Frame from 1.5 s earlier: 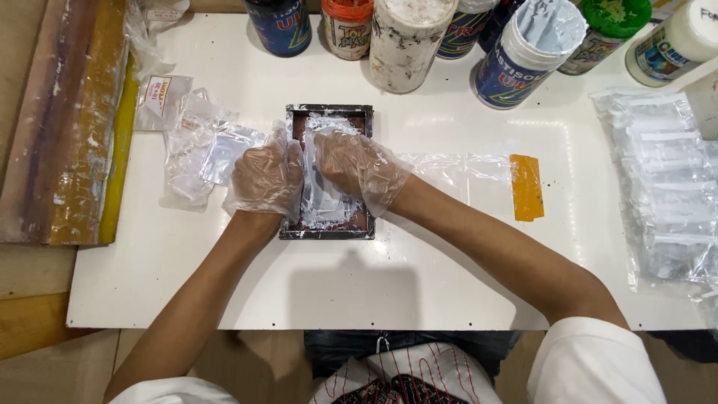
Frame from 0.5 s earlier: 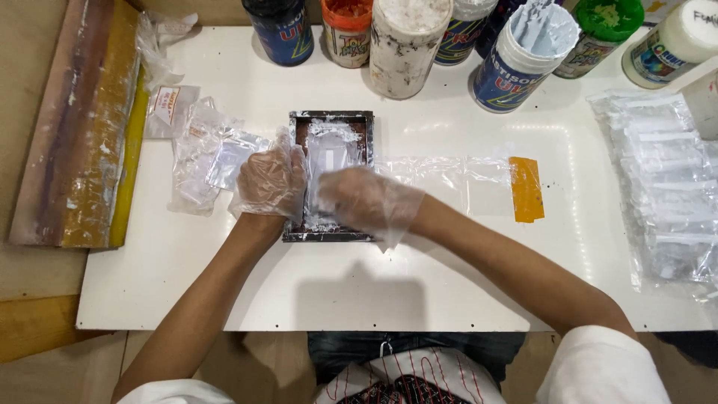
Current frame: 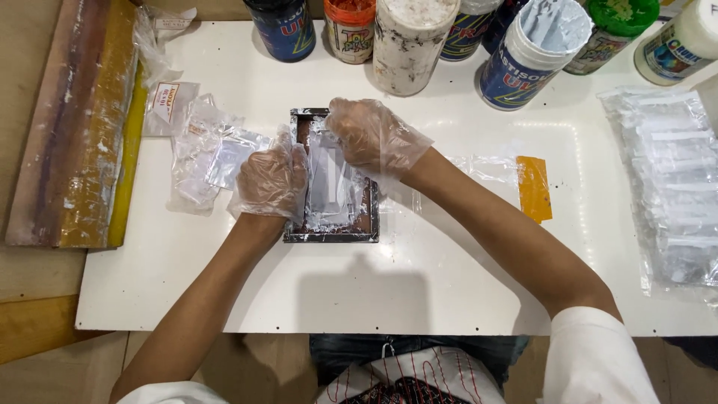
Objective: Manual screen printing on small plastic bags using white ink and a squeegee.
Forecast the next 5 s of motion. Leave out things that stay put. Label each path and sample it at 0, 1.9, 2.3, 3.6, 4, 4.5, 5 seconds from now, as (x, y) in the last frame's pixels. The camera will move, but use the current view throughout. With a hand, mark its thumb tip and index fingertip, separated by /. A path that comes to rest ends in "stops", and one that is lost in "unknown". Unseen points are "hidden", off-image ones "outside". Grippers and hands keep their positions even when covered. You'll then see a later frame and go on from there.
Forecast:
small dark wooden screen printing frame: (332, 175) (334, 173) (334, 176) (267, 136) (338, 172) (366, 178) (372, 178)
small ink-covered squeegee: (333, 121) (466, 122) (468, 134) (473, 132) stops
left hand: (295, 149)/(286, 168) (307, 152)/(290, 168) (303, 155)/(288, 175) (248, 142)/(245, 156) (306, 148)/(301, 166) (335, 153)/(326, 144) (347, 162)/(336, 156)
right hand: (350, 115)/(356, 124) (463, 114)/(467, 113) (471, 127)/(464, 129) (482, 143)/(489, 146) (478, 117)/(480, 128) (481, 126)/(496, 137) (474, 120)/(472, 127)

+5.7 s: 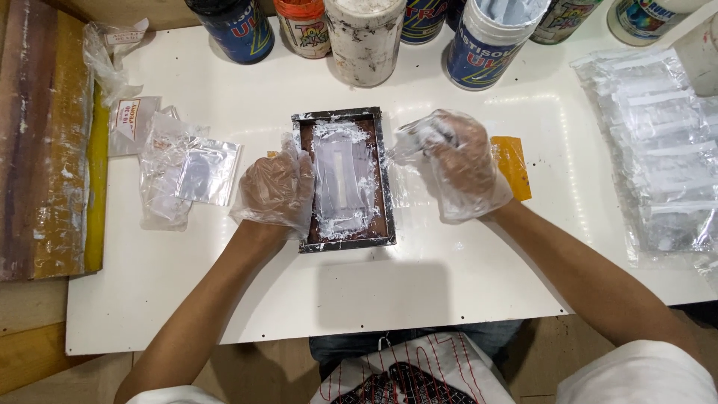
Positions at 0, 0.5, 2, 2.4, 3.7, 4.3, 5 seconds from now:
small ink-covered squeegee: (418, 136) (332, 137) (338, 193) (340, 225) (330, 147) (336, 213) (434, 115)
left hand: (258, 157)/(279, 142) (318, 161)/(303, 172) (280, 176)/(282, 167) (248, 180)/(260, 186) (270, 159)/(273, 156) (266, 150)/(276, 162) (319, 162)/(302, 176)
right hand: (410, 135)/(412, 132) (337, 136)/(343, 156) (338, 209)/(339, 206) (344, 234)/(335, 226) (332, 150)/(337, 157) (340, 218)/(344, 227) (443, 117)/(436, 120)

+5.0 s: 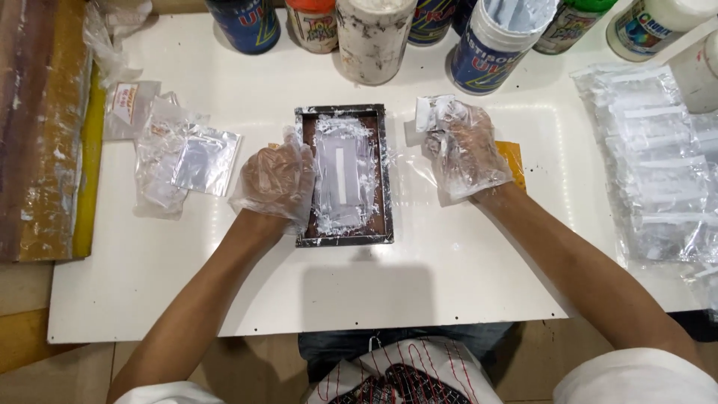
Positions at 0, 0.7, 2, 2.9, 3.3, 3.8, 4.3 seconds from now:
small dark wooden screen printing frame: (343, 175) (239, 119) (318, 166) (256, 132) (318, 164) (339, 175) (338, 181)
small ink-covered squeegee: (433, 113) (443, 112) (448, 117) (456, 113) (458, 113) (452, 116) (399, 146)
left hand: (317, 153)/(299, 166) (171, 126)/(182, 125) (276, 147)/(269, 164) (164, 136)/(189, 135) (279, 143)/(275, 162) (241, 161)/(266, 156) (303, 162)/(297, 163)
right hand: (442, 116)/(434, 118) (448, 114)/(453, 117) (455, 108)/(456, 113) (461, 112)/(458, 125) (464, 112)/(470, 130) (458, 114)/(468, 126) (390, 146)/(395, 150)

